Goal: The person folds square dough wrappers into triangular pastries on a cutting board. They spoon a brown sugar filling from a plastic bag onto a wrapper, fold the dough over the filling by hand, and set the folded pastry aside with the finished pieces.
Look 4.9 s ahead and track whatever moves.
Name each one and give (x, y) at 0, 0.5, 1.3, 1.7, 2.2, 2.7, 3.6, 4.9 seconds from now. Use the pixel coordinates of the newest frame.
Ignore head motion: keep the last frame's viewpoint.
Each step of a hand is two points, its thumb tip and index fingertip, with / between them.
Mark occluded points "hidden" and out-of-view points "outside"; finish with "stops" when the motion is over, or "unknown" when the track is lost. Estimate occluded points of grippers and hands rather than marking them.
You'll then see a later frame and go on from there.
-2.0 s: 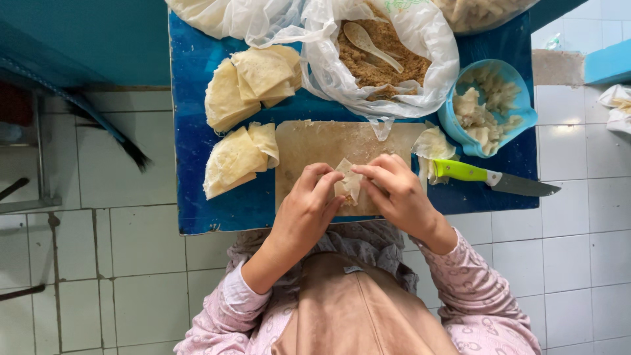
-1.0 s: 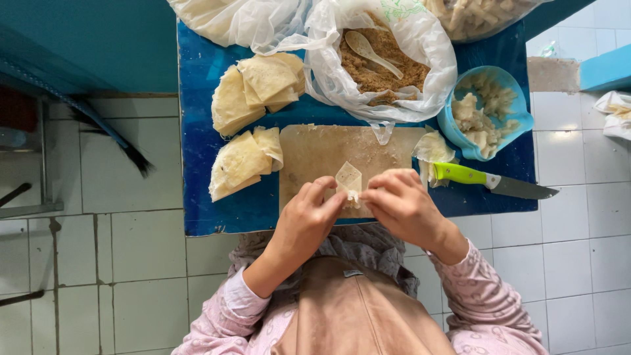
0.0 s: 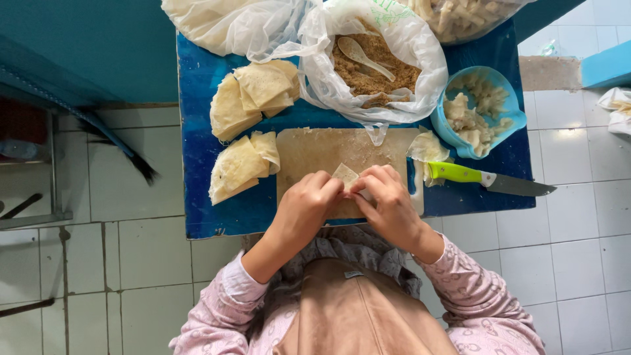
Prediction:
filled dough wrapper: (344, 180) (342, 178) (340, 174) (338, 176) (338, 173) (335, 167) hidden hidden
small stack of dough wrappers: (238, 167) (238, 167) (238, 167) (238, 167) (238, 167) (238, 167) (243, 162) (325, 171)
left hand: (338, 197)/(337, 190) (337, 191)/(331, 189) (331, 192)/(333, 181) (326, 196)/(334, 181) (320, 198)/(331, 171) (295, 185)/(309, 148) (248, 185)/(234, 165) (308, 184)/(329, 152)
right hand: (353, 197)/(354, 192) (350, 190)/(354, 186) (348, 191)/(345, 179) (345, 192)/(343, 181) (353, 195)/(345, 173) (341, 183)/(339, 157) outside (328, 190)/(331, 178)

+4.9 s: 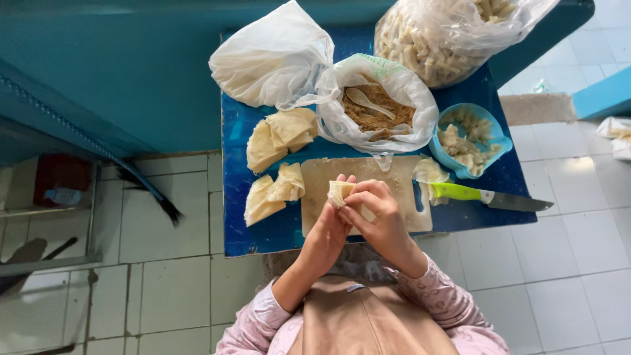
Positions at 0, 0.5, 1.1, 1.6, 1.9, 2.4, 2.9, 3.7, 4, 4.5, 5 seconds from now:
small stack of dough wrappers: (341, 194) (344, 204) (341, 201) (332, 201) (316, 202) (322, 205) (326, 205) (321, 191) (318, 204) (330, 199) (329, 200)
crumpled dough wrapper: hidden hidden (359, 194) (352, 198) (356, 198) (353, 208) (397, 179) (390, 186) stops
triangular dough wrapper: hidden hidden hidden hidden hidden hidden (338, 196) (331, 181) (326, 179) stops
left hand: (328, 204)/(344, 178) (340, 209)/(344, 188) (347, 207)/(345, 194) (342, 202)/(339, 190) (331, 199)/(329, 193) (332, 202)/(325, 197) (329, 201)/(332, 196) (326, 191)/(317, 190) (305, 201)/(315, 181) (330, 212)/(330, 182) (323, 212)/(329, 184)
right hand: (345, 210)/(347, 199) (368, 205)/(366, 205) (381, 198)/(379, 193) (376, 194)/(372, 192) (381, 189)/(375, 189) (377, 197)/(378, 188) (395, 191)/(394, 183) (344, 178)/(345, 171) (336, 201)/(336, 192) (334, 218)/(333, 210) (334, 217)/(331, 210)

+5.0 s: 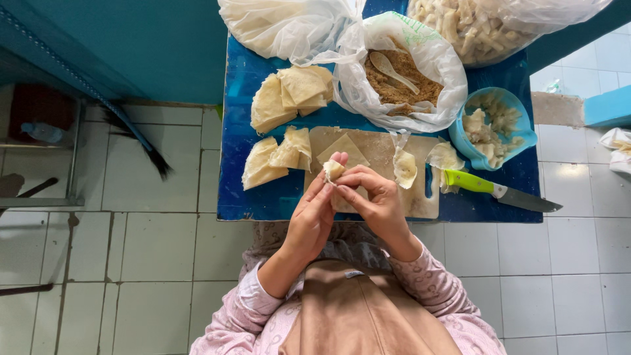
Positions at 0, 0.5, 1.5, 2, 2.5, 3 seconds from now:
small stack of dough wrappers: (334, 173) (335, 172) (324, 187) (318, 185) (313, 183) (308, 181)
triangular dough wrapper: hidden hidden (354, 191) (357, 197) (350, 184) (339, 166)
left hand: (328, 185)/(338, 155) (330, 184)/(341, 157) (330, 184)/(338, 177) (340, 196)/(339, 187) (340, 179)/(331, 182) (314, 179)/(317, 166)
right hand: (338, 191)/(337, 185) (341, 188)/(340, 184) (356, 193)/(354, 179) (361, 193)/(362, 177) (357, 169)/(356, 163) (351, 156)/(354, 149)

